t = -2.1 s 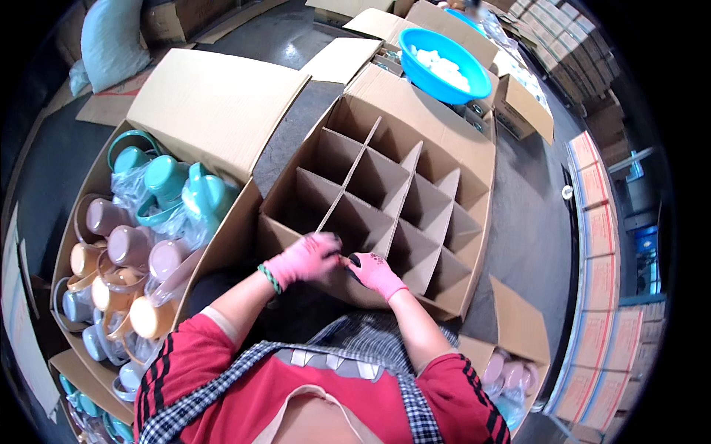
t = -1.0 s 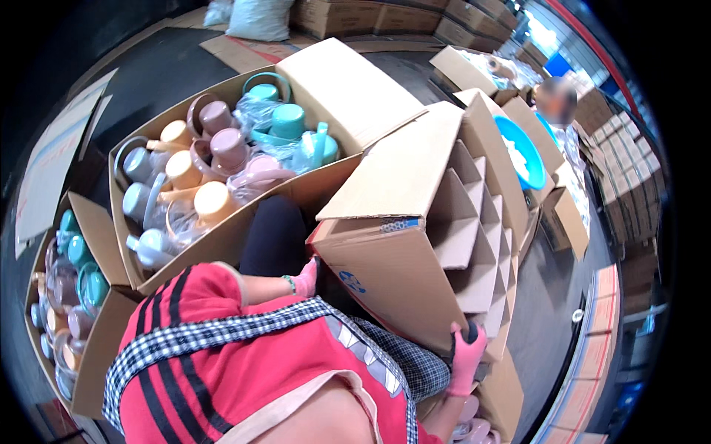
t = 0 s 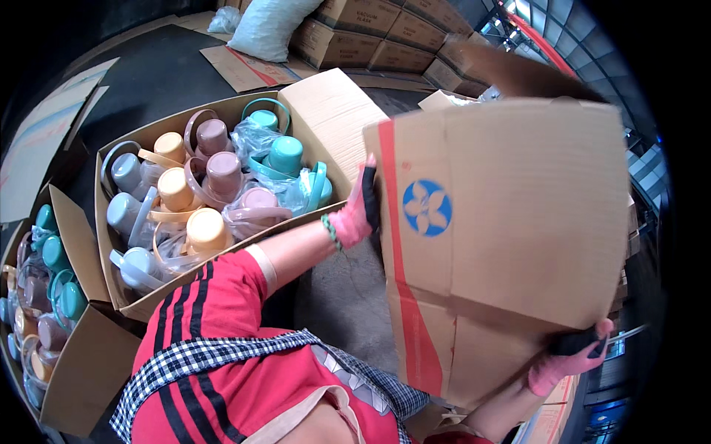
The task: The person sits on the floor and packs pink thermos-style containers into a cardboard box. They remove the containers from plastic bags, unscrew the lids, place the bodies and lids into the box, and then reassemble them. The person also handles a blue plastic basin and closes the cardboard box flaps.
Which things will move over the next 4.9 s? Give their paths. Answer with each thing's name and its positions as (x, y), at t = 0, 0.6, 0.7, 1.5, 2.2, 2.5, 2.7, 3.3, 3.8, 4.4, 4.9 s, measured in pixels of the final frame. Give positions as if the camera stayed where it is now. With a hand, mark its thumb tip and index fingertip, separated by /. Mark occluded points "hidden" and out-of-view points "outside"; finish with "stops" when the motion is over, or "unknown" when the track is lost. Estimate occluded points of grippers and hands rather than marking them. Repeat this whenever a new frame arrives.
cardboard box with dividers: (494, 239) (391, 57) (348, 60) (404, 98) (397, 77) (364, 68) (343, 59) (321, 67) (335, 84) (339, 166) (342, 86)
right hand: (603, 328)/(599, 313) (589, 99)/(585, 88) (556, 79)/(546, 67) (536, 48)/(554, 46) (493, 12)/(511, 5) (526, 34)/(529, 30) outside outside outside outside outside

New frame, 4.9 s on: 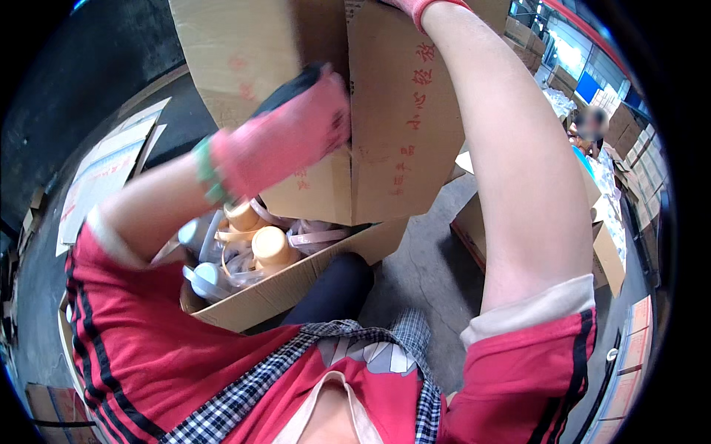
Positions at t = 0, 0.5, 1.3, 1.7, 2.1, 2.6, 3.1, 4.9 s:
cardboard box with dividers: (350, 105) (291, 123) (333, 145) (378, 143) (325, 142) (319, 134) (305, 137) (271, 142)
grid-creased cardboard sheet: hidden (282, 113) (328, 135) (371, 138) (320, 142) (321, 136) (300, 95) (268, 189)
left hand: (299, 129)/(300, 124) (143, 184)/(155, 150) (323, 250)/(318, 224) (309, 88)/(320, 96) (174, 114)/(177, 111) (234, 71)/(244, 73) (147, 2)/outside (264, 234)/(280, 216)
right hand: outside outside (557, 16)/(549, 14) (526, 30)/(523, 8) (533, 71)/(541, 55) (457, 66)/(469, 29) (384, 72)/(411, 7) (388, 205)/(363, 203)

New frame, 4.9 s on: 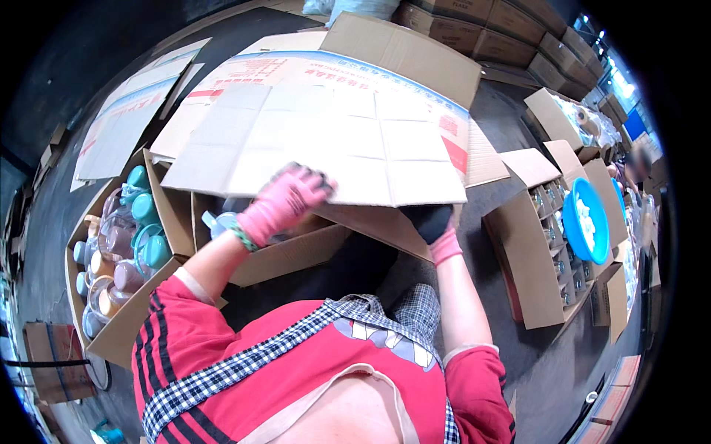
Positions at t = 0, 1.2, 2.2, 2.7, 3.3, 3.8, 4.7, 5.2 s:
cardboard box with dividers: (333, 94) (322, 110) (374, 47) (130, 81) (128, 120) stops
grid-creased cardboard sheet: (322, 144) (346, 146) (330, 36) (109, 103) (117, 126) (117, 126) hidden hidden
left hand: (314, 195)/(337, 178) (254, 148)/(260, 148) (198, 45)/(207, 38) (86, 173)/(85, 168) (210, 192)/(193, 182) (314, 268)/(310, 233) (325, 210)/(324, 196) (397, 319)/(399, 308)
right hand: (448, 192)/(423, 182) (423, 218)/(436, 211) (457, 186)/(456, 181) (187, 94)/(191, 65) (373, 248)/(373, 233) (362, 282)/(365, 261) (425, 339)/(435, 335) (468, 373)/(485, 376)

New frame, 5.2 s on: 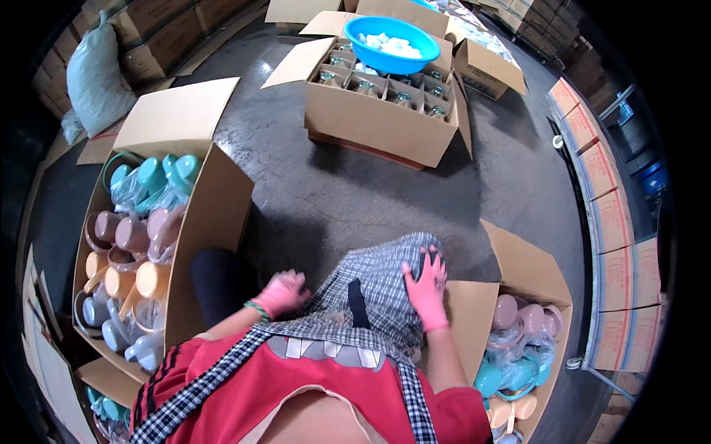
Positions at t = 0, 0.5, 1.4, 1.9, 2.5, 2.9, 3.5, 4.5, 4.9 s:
light blue plastic stool: hidden hidden (326, 203) (367, 75) (518, 89) (527, 96) (547, 108) (519, 64) (508, 68)
left hand: (304, 293)/(296, 283) (320, 337)/(310, 339) (330, 230)/(305, 233) (352, 62)/(315, 84) (520, 86)/(493, 79) (532, 79)/(512, 81) (495, 74)/(473, 71) (514, 100)/(504, 112) (548, 117)/(547, 127)
right hand: (405, 267)/(425, 250) (409, 280)/(426, 263) (381, 324)/(397, 326) (487, 208)/(485, 214) (568, 132)/(557, 143) (567, 145)/(558, 156) (560, 120)/(563, 133) (536, 71)/(539, 78) (519, 68)/(518, 74)

